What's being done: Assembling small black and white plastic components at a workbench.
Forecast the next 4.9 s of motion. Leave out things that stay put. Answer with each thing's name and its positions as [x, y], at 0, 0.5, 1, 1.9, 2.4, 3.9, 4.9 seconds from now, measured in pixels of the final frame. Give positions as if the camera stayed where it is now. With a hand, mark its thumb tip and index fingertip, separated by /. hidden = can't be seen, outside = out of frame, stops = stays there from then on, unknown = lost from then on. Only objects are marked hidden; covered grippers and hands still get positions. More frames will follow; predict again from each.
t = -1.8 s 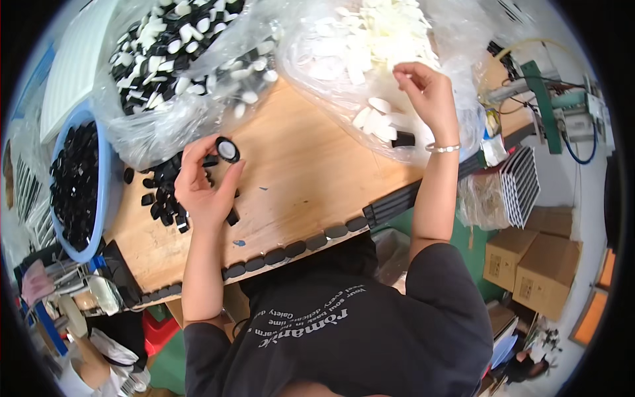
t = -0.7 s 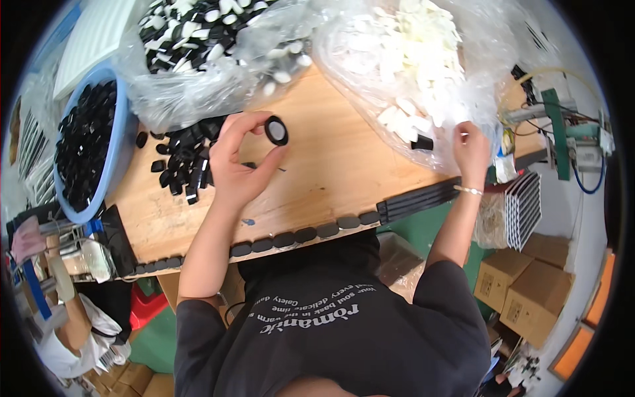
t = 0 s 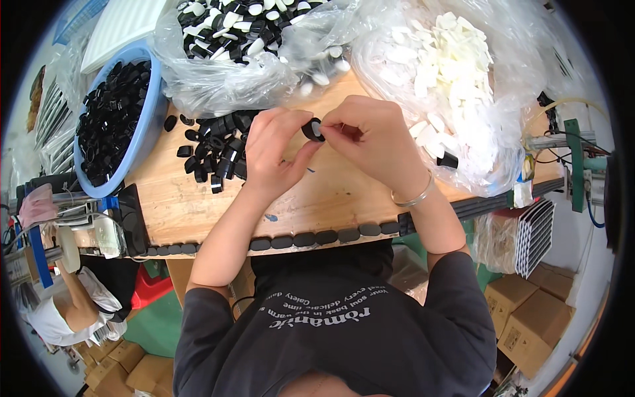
black oval ferrule with white insert: [314, 129] [310, 126] [306, 126] [310, 118] [317, 132] [301, 124] [308, 122]
left hand: [315, 140]/[308, 117] [314, 140]/[310, 117] [312, 138]/[299, 113] [303, 135]/[301, 111] [300, 138]/[302, 130] [301, 134]/[299, 105] [306, 132]/[305, 101]
right hand: [327, 130]/[329, 125] [322, 129]/[320, 124] [315, 130]/[315, 109] [315, 132]/[309, 108] [317, 140]/[315, 126] [308, 135]/[305, 126] [315, 127]/[304, 113]

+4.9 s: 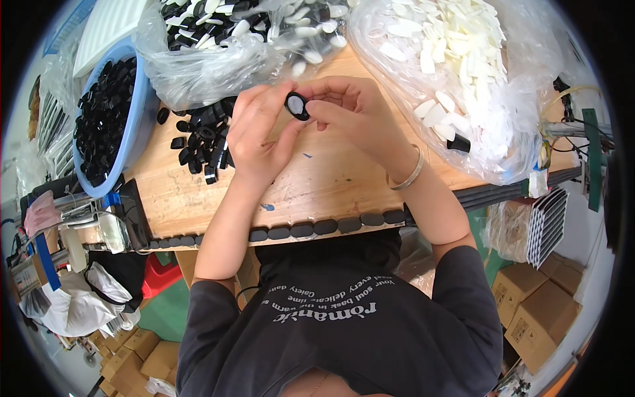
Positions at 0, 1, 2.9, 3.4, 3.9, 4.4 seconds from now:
black oval ferrule with white insert: [297, 105] [302, 98] [312, 117] [297, 104] [236, 150] [225, 178]
left hand: [297, 116]/[291, 83] [302, 111]/[299, 79] [313, 130]/[306, 97] [304, 116]/[290, 83] [252, 157]/[214, 134] [223, 182]/[214, 166]
right hand: [304, 111]/[292, 96] [303, 99]/[300, 89] [315, 114]/[306, 98] [307, 106]/[293, 85] [254, 162]/[235, 133] [238, 184]/[220, 165]

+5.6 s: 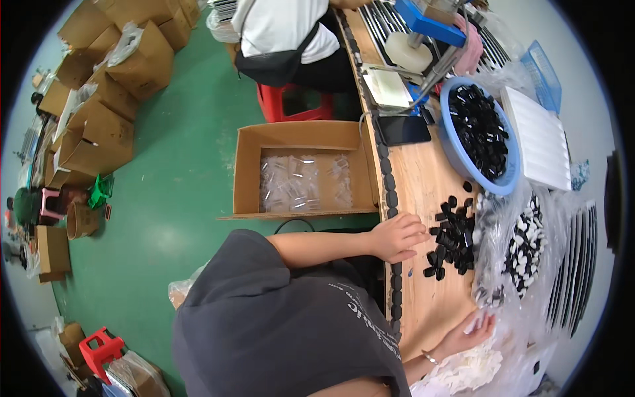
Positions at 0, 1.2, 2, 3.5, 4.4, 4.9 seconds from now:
white oval insert: hidden hidden hidden [482, 318] [467, 303] [467, 303]
left hand: [412, 252]/[429, 236] [437, 236]/[452, 232] [444, 246]/[448, 246] [460, 297]/[474, 297] [460, 294]/[474, 296] [465, 287]/[472, 288]
right hand: [478, 316]/[489, 314] [412, 351]/[426, 351] [461, 297]/[473, 293] [479, 320]/[485, 318] [462, 303]/[471, 300] [462, 300]/[470, 294]

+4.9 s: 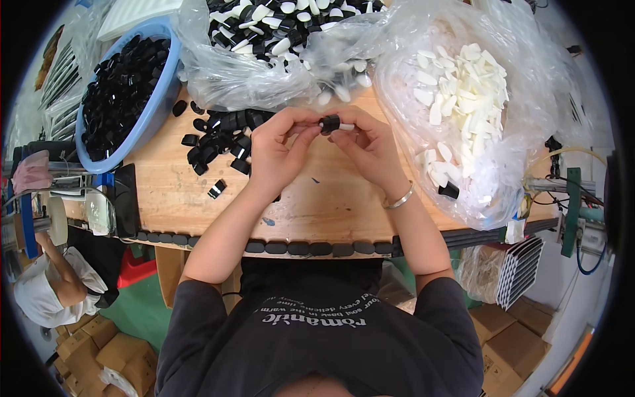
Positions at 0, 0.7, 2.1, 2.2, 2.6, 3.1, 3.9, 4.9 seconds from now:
black oval ferrule: [329, 124] [333, 122] [332, 125] [331, 128] [330, 127] [335, 122] [326, 139] [326, 138]
white oval insert: [343, 127] [346, 127] [320, 128] [318, 129] [318, 128] [326, 131] [313, 142] [314, 140]
left hand: [313, 129]/[316, 119] [317, 131]/[317, 125] [318, 135]/[317, 131] [318, 135]/[318, 129] [318, 134]/[316, 129] [324, 138]/[323, 131] [311, 144]/[316, 134] [315, 145]/[322, 132]
right hand: [334, 135]/[327, 120] [333, 134]/[329, 117] [334, 138]/[346, 114] [334, 138]/[345, 118] [335, 140]/[340, 126] [335, 139]/[340, 124] [329, 150]/[335, 141] [335, 152]/[339, 141]

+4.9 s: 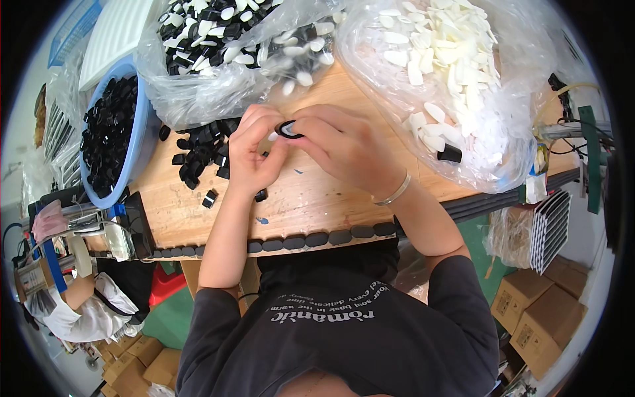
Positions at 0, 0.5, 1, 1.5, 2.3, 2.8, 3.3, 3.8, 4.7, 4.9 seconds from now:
black oval ferrule: [289, 129] [286, 118] [288, 127] [303, 129] [298, 131] [292, 127] [293, 131] [294, 131] [274, 118] [278, 121]
white oval insert: [278, 134] [278, 126] [283, 135] [293, 135] [286, 136] [279, 131] [292, 132] [285, 127] [273, 119] [276, 124]
left hand: [284, 137]/[286, 124] [282, 132]/[274, 108] [296, 141]/[276, 113] [309, 145]/[290, 116] [303, 142]/[292, 121] [298, 139]/[279, 116] [298, 140]/[283, 119] [300, 137]/[285, 120] [288, 133]/[260, 103] [292, 138]/[264, 106]
right hand: [300, 141]/[298, 130] [291, 139]/[297, 124] [482, 150]/[485, 143] [478, 125]/[478, 119] [309, 132]/[309, 129] [309, 138]/[301, 118] [296, 137]/[287, 118] [296, 132]/[296, 129] [382, 69]/[397, 68] [384, 70]/[395, 70]

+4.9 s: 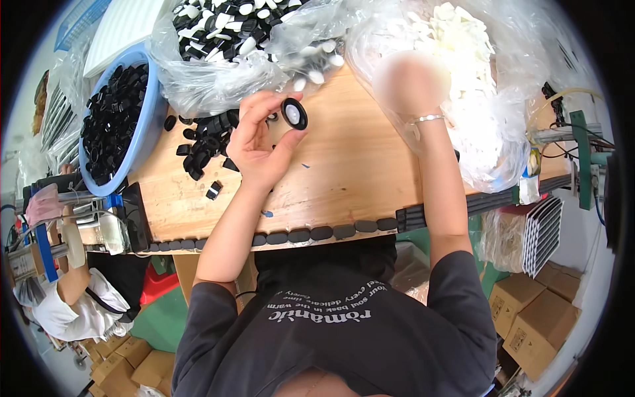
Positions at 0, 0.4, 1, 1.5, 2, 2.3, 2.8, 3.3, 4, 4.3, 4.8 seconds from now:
black oval ferrule: [294, 113] [308, 111] [301, 112] [306, 118] [311, 122] [315, 123] [316, 130] [326, 98] [323, 95] hidden hidden
white oval insert: [292, 115] [295, 119] [290, 125] [295, 130] [298, 134] [299, 134] [300, 141] [305, 107] [306, 107] hidden hidden
black oval ferrule: hidden hidden hidden hidden hidden hidden hidden hidden [277, 154] [277, 154] [291, 151]
left hand: [305, 130]/[282, 97] [314, 125]/[298, 101] [308, 122]/[291, 105] [311, 129]/[296, 109] [317, 133]/[301, 113] [318, 133]/[304, 112] [320, 141]/[307, 121] [301, 115]/[302, 110] [285, 117]/[288, 109] [280, 156]/[280, 140] [296, 157]/[291, 139]
right hand: [388, 75]/[398, 75] [336, 94]/[339, 85] [315, 119]/[313, 115] [320, 122]/[321, 121] [314, 115]/[308, 110] [320, 114]/[309, 110] [321, 124]/[306, 117] [321, 112]/[314, 90] [318, 91]/[314, 81] outside [410, 82]/[422, 80]

